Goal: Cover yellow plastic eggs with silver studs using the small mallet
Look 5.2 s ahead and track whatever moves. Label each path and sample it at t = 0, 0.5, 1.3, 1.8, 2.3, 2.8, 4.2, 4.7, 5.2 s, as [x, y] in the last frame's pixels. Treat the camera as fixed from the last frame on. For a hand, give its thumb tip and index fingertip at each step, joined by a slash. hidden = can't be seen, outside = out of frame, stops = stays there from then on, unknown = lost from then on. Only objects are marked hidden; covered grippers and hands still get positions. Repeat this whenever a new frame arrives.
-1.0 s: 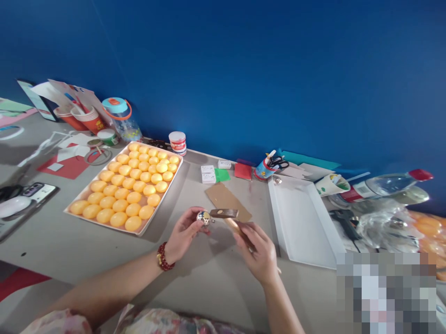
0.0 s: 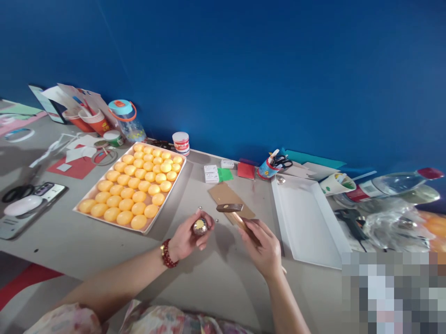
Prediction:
small wooden-handled mallet: [249, 232] [252, 229] [254, 228] [255, 227] [254, 229] [254, 228] [254, 229] [254, 228] [241, 238]
silver-studded yellow egg: [200, 226] [195, 232] [192, 230] [203, 225] [195, 228] [209, 226] [200, 225] [195, 226] [205, 223]
left hand: [202, 210]/[209, 225] [199, 210]/[201, 235] [199, 207]/[196, 230] [204, 213]/[211, 211] [202, 212]/[200, 228] [207, 214]/[216, 218] [201, 207]/[210, 222] [201, 209]/[201, 225] [203, 214]/[207, 215]
right hand: [243, 230]/[240, 224] [247, 227]/[243, 222] [248, 226]/[246, 221] [248, 226]/[246, 220] [248, 226]/[246, 221] [248, 226]/[246, 220] [248, 226]/[245, 221] [248, 226]/[246, 220] [235, 235]/[231, 225]

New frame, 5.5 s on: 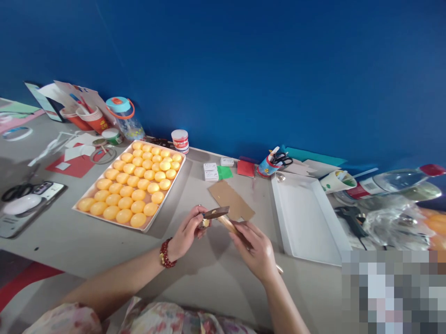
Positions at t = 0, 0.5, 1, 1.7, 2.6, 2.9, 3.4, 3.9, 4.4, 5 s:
small wooden-handled mallet: [241, 237] [241, 237] [242, 238] [266, 233] stops
silver-studded yellow egg: [205, 222] [205, 223] [199, 218] [201, 217] [209, 211] [207, 214] [209, 215] [211, 214] [212, 218] [217, 227]
silver stud: [216, 217] [216, 217] [216, 217] [216, 217] hidden hidden [224, 230] [224, 230] [226, 233] [230, 231]
left hand: [203, 213]/[208, 215] [203, 215]/[207, 218] [199, 210]/[204, 211] [200, 210]/[206, 211] [204, 212]/[208, 206] [203, 212]/[205, 210] [208, 220]/[207, 207] [204, 215]/[212, 205] [211, 224]/[215, 211] [213, 234]/[219, 218]
right hand: [235, 233]/[229, 225] [235, 233]/[230, 225] [234, 233]/[229, 224] [255, 219]/[251, 210] [223, 224]/[216, 221] [221, 227]/[217, 227] [226, 229]/[226, 231] [225, 226]/[227, 228] [229, 232]/[229, 233] [230, 232]/[231, 235]

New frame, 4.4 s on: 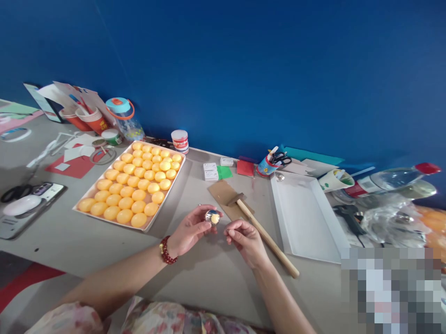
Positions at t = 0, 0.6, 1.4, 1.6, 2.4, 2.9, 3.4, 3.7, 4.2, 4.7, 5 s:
silver-studded yellow egg: [213, 217] [218, 225] [218, 230] [217, 230] [217, 233] [217, 235] stops
left hand: [211, 223]/[215, 210] [214, 233]/[220, 217] [212, 235]/[222, 226] [214, 235]/[221, 227] [215, 238]/[222, 230] [216, 241]/[223, 232] stops

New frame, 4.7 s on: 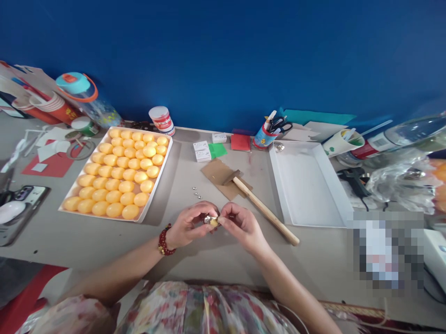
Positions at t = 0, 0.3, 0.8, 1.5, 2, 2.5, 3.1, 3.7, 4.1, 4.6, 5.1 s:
small wooden-handled mallet: [262, 208] [262, 208] [261, 205] [245, 215] [244, 218] [242, 219] [239, 217] [239, 214] [247, 212] [257, 208] [254, 207]
silver-studded yellow egg: [211, 221] [211, 220] [206, 211] [197, 200] [195, 198] [196, 198] [196, 200] [196, 198] [197, 199] [194, 200] [196, 203]
left hand: [212, 226]/[216, 219] [213, 226]/[217, 218] [205, 222]/[210, 205] [198, 203]/[200, 189] [199, 202]/[200, 190] [197, 201]/[200, 190] [203, 206]/[204, 189] [202, 205]/[203, 188] [202, 205]/[203, 189] [191, 196]/[200, 193] [192, 199]/[203, 192]
right hand: [219, 217]/[223, 222] [220, 218]/[223, 222] [249, 197]/[248, 188] [239, 214]/[232, 206] [237, 213]/[228, 204] [234, 215]/[225, 205] [234, 216]/[225, 205] [233, 214]/[225, 205] [239, 210]/[232, 202] [242, 197]/[239, 190] [240, 196]/[239, 189]

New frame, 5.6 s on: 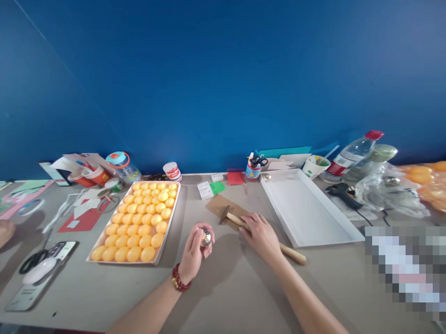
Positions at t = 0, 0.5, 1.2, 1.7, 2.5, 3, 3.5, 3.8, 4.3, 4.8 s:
silver-studded yellow egg: [206, 238] [190, 236] [192, 251] [213, 235] [219, 238] stops
silver stud: hidden hidden [221, 235] [232, 230] [226, 244] [224, 244] stops
left hand: [202, 228]/[210, 232] [190, 222]/[193, 230] [189, 245]/[195, 242] [210, 235]/[215, 226] [221, 245]/[222, 230] [220, 247]/[218, 233] [222, 246]/[218, 234] stops
right hand: [243, 226]/[241, 218] [220, 239]/[214, 233] [224, 236]/[223, 237] [232, 230]/[236, 231] [227, 243]/[230, 246] [225, 242]/[228, 244] stops

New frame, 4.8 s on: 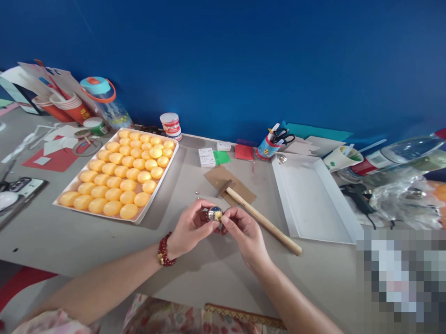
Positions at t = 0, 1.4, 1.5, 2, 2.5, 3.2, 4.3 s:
small wooden-handled mallet: [259, 218] [259, 216] [260, 216] [246, 220] [246, 219] [247, 220] [263, 214]
silver-studded yellow egg: [215, 215] [210, 206] [209, 204] [202, 199] [202, 200] [204, 199] [205, 204]
left hand: [219, 223]/[215, 212] [209, 211]/[213, 202] [208, 208]/[211, 199] [203, 200]/[203, 196] [204, 201]/[204, 195] [204, 202]/[208, 193] [203, 208]/[212, 193]
right hand: [224, 216]/[225, 222] [247, 205]/[242, 198] [249, 203]/[244, 196] [239, 217]/[233, 210] [240, 217]/[233, 210] [240, 217]/[232, 209] [249, 201]/[245, 194]

